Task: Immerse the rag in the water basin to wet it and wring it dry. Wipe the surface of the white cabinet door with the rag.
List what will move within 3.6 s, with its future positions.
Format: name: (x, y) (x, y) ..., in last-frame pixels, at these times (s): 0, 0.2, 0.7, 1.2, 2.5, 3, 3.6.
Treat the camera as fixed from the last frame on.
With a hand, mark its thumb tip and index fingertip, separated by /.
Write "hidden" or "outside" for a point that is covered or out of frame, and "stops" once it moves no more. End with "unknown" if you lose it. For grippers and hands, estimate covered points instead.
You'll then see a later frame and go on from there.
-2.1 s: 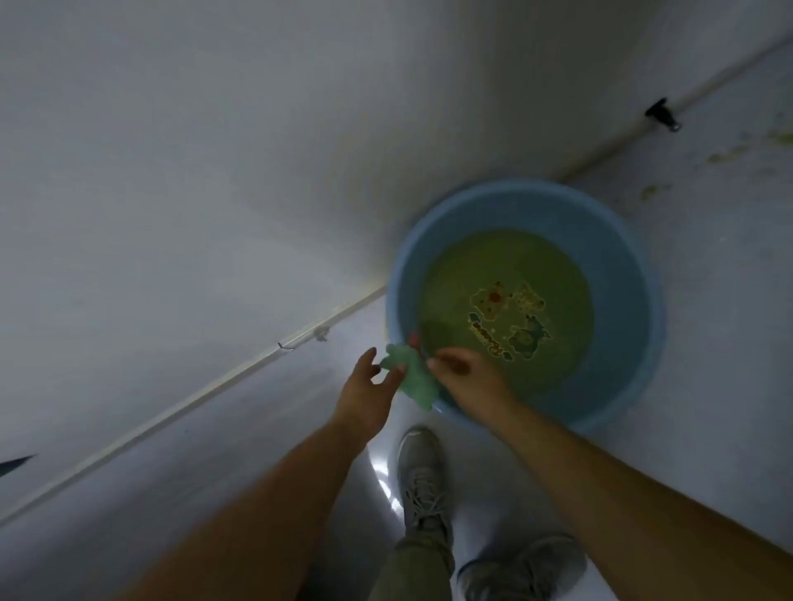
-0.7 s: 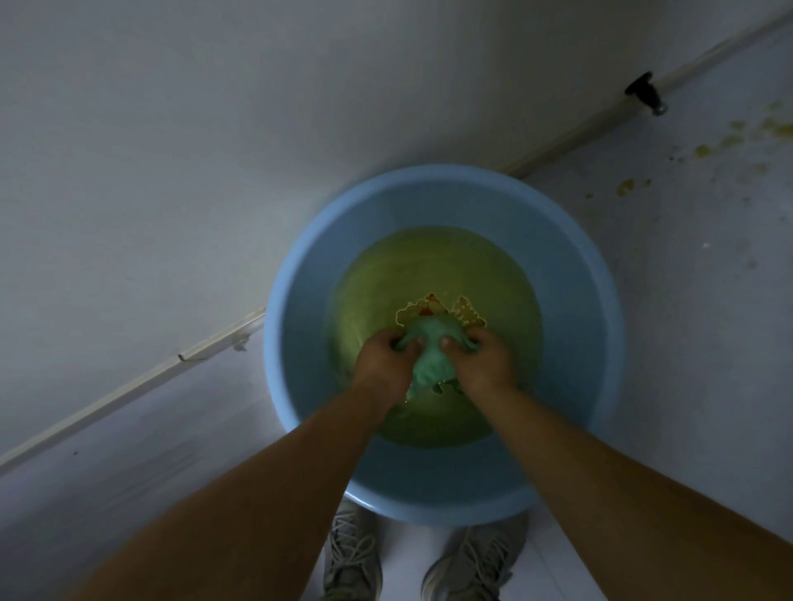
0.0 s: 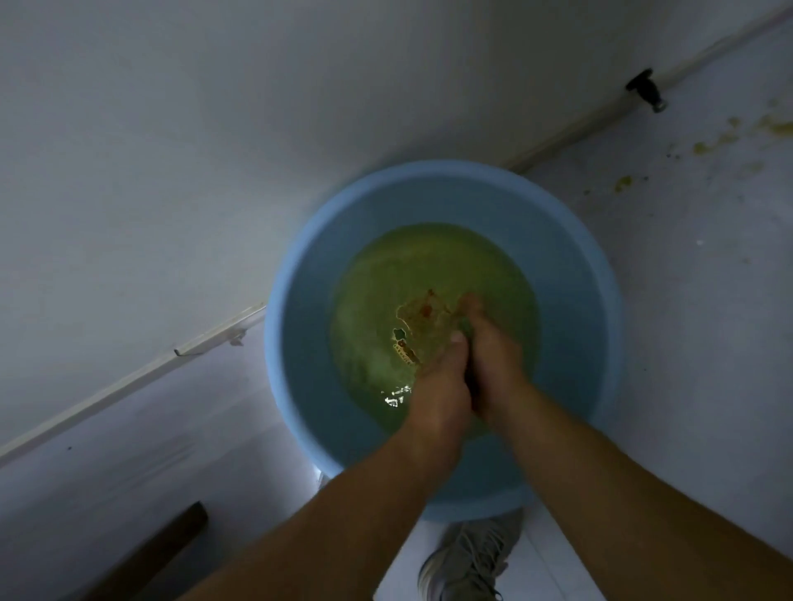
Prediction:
green and pink rag: (466, 337) (463, 338) (455, 341) (443, 356) hidden hidden hidden
left hand: (455, 334)/(475, 330) (435, 318)/(463, 318) (404, 311)/(440, 315) (432, 320)/(458, 323) unknown
right hand: (460, 304)/(439, 309) (436, 318)/(416, 319) (436, 316)/(424, 324) (449, 307)/(422, 315) unknown

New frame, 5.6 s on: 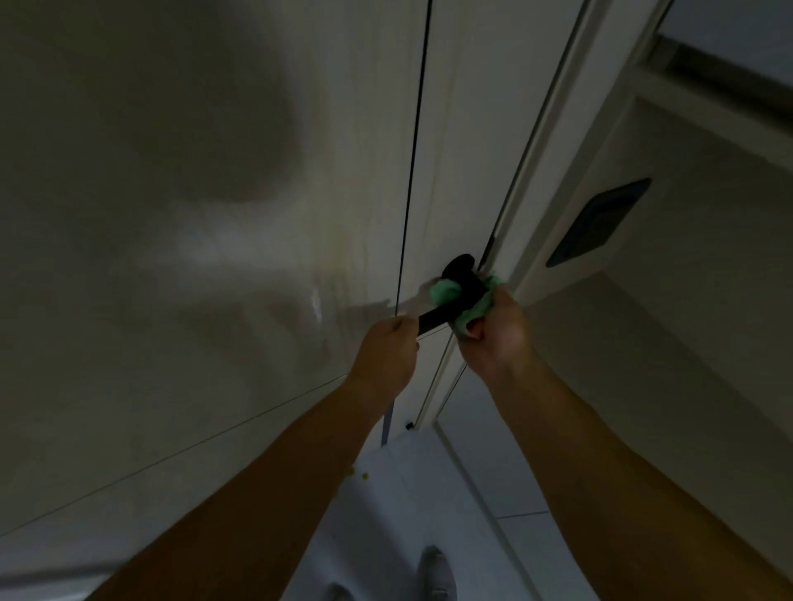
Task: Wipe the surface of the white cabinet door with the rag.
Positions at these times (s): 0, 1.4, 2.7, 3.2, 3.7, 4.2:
green and pink rag: (468, 302) (451, 299) hidden hidden hidden hidden
left hand: (414, 318)/(423, 337) (407, 305)/(427, 321) unknown
right hand: (494, 289)/(468, 278) (442, 324)/(426, 303) unknown

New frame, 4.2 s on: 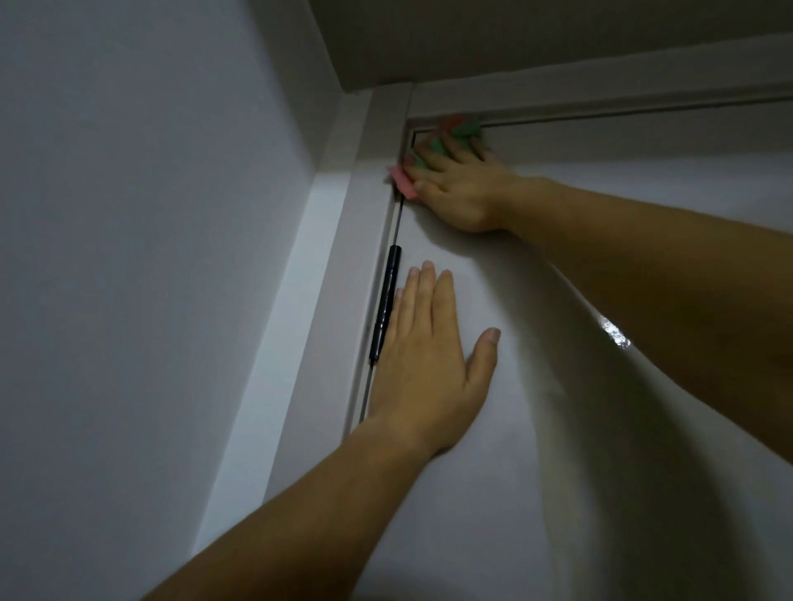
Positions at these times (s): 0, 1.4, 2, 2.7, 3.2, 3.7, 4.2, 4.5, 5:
green and pink rag: (436, 151) (566, 133) (632, 182) outside outside outside outside outside outside
left hand: (490, 330)/(440, 264) (497, 329)/(461, 274) (601, 296)/(557, 243) outside/(787, 242) outside/(782, 242) outside outside outside outside
right hand: (413, 177)/(406, 149) (535, 162)/(531, 128) (622, 210)/(603, 168) (780, 190)/(755, 143) outside outside outside outside outside

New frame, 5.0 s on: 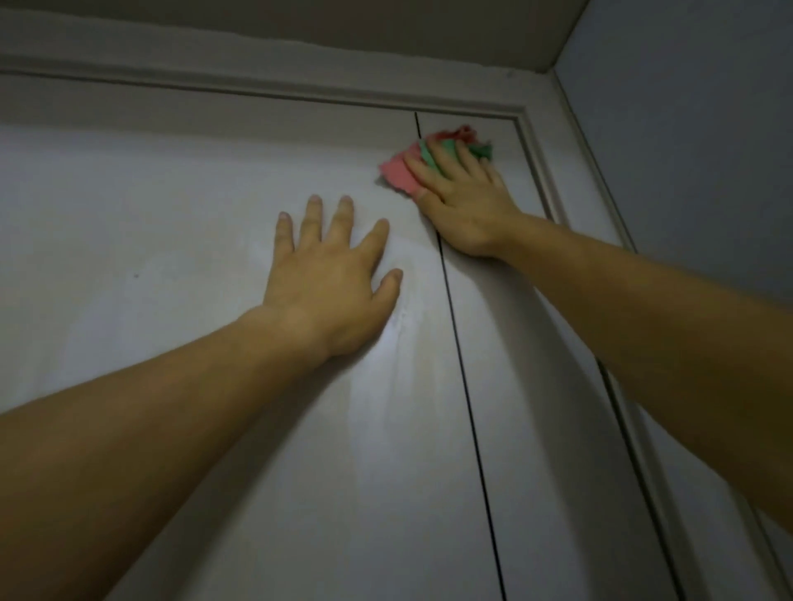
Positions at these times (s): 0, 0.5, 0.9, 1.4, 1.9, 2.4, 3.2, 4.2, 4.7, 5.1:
green and pink rag: (436, 159) (494, 158) (498, 249) (422, 204) (377, 206) (335, 183) (175, 235) outside outside outside
left hand: (398, 267)/(383, 211) (405, 265)/(383, 212) (424, 297)/(399, 239) (362, 299)/(339, 243) (306, 317)/(299, 256) (273, 339)/(253, 256) (129, 430)/(150, 340) outside outside outside
right hand: (417, 182)/(416, 146) (460, 174)/(467, 144) (471, 277)/(470, 228) (409, 230)/(400, 183) (370, 233)/(354, 189) (318, 211)/(312, 167) (162, 278)/(152, 223) outside outside outside

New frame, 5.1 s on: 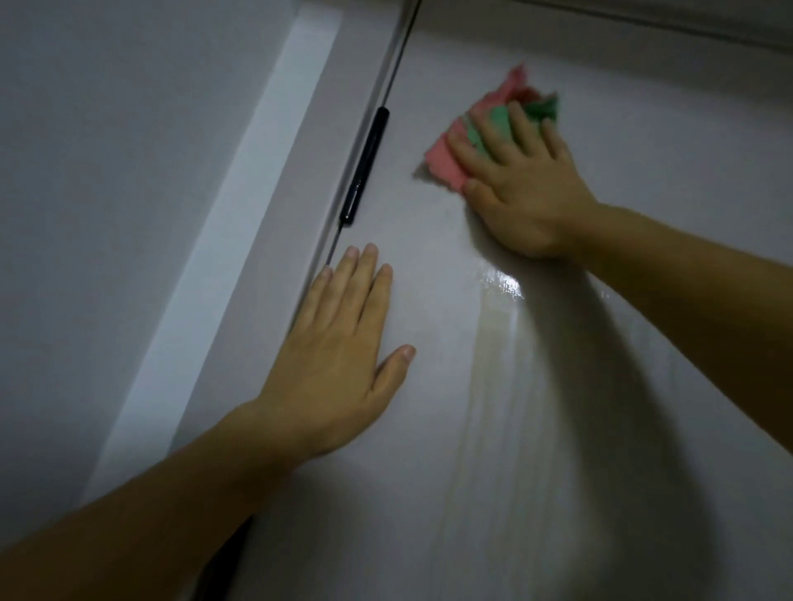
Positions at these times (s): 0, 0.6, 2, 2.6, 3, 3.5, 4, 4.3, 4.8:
green and pink rag: (491, 130) (402, 181) (435, 218) (485, 312) (539, 336) (612, 368) (719, 379) (775, 314) outside
left hand: (405, 339)/(384, 260) (402, 346)/(375, 263) (397, 409)/(386, 336) (424, 432)/(426, 353) (438, 432)/(451, 356) (506, 432)/(500, 355) (651, 429)/(631, 349) (662, 412)/(642, 331) (752, 407)/(716, 326)
right hand: (463, 174)/(455, 122) (393, 224)/(376, 168) (411, 269)/(402, 213) (477, 370)/(454, 311) (526, 395)/(510, 327) (592, 422)/(580, 352) (672, 423)/(673, 355) (725, 351)/(741, 290) outside

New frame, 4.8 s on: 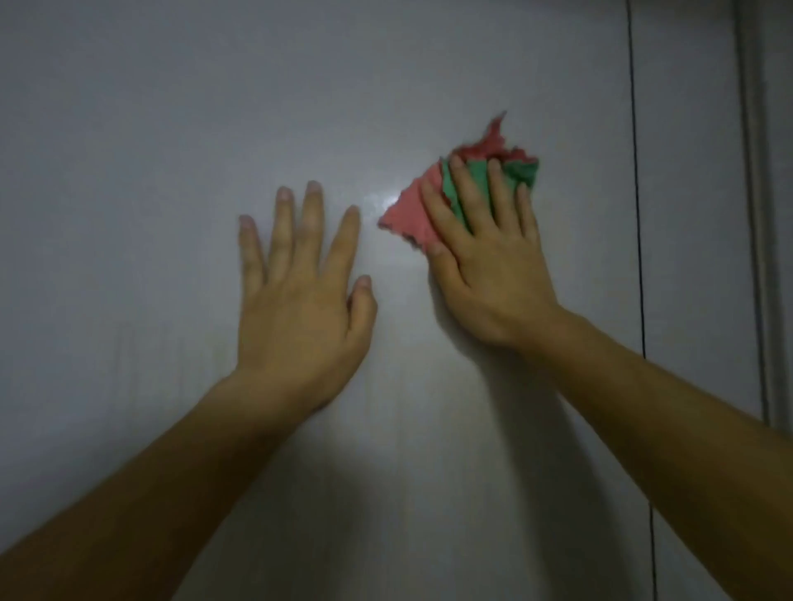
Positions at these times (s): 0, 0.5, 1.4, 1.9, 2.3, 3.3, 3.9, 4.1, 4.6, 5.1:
green and pink rag: (462, 190) (553, 215) (693, 198) (725, 225) (686, 280) (706, 336) (575, 392) (552, 420) (495, 373) (446, 339)
left hand: (364, 270)/(346, 201) (450, 285)/(431, 214) (574, 283)/(558, 216) (585, 282)/(559, 216) (591, 360)/(573, 293) (635, 414)/(627, 349) (502, 404)/(479, 333) (514, 410)/(481, 333) (409, 409)/(383, 333) (407, 406)/(378, 325)
right hand: (435, 236)/(434, 174) (528, 256)/(533, 195) (659, 229)/(675, 175) (688, 258)/(707, 206) (653, 312)/(665, 258) (671, 367)/(686, 315) (543, 441)/(540, 376) (525, 468)/(513, 400) (460, 419)/(457, 351) (410, 395)/(411, 328)

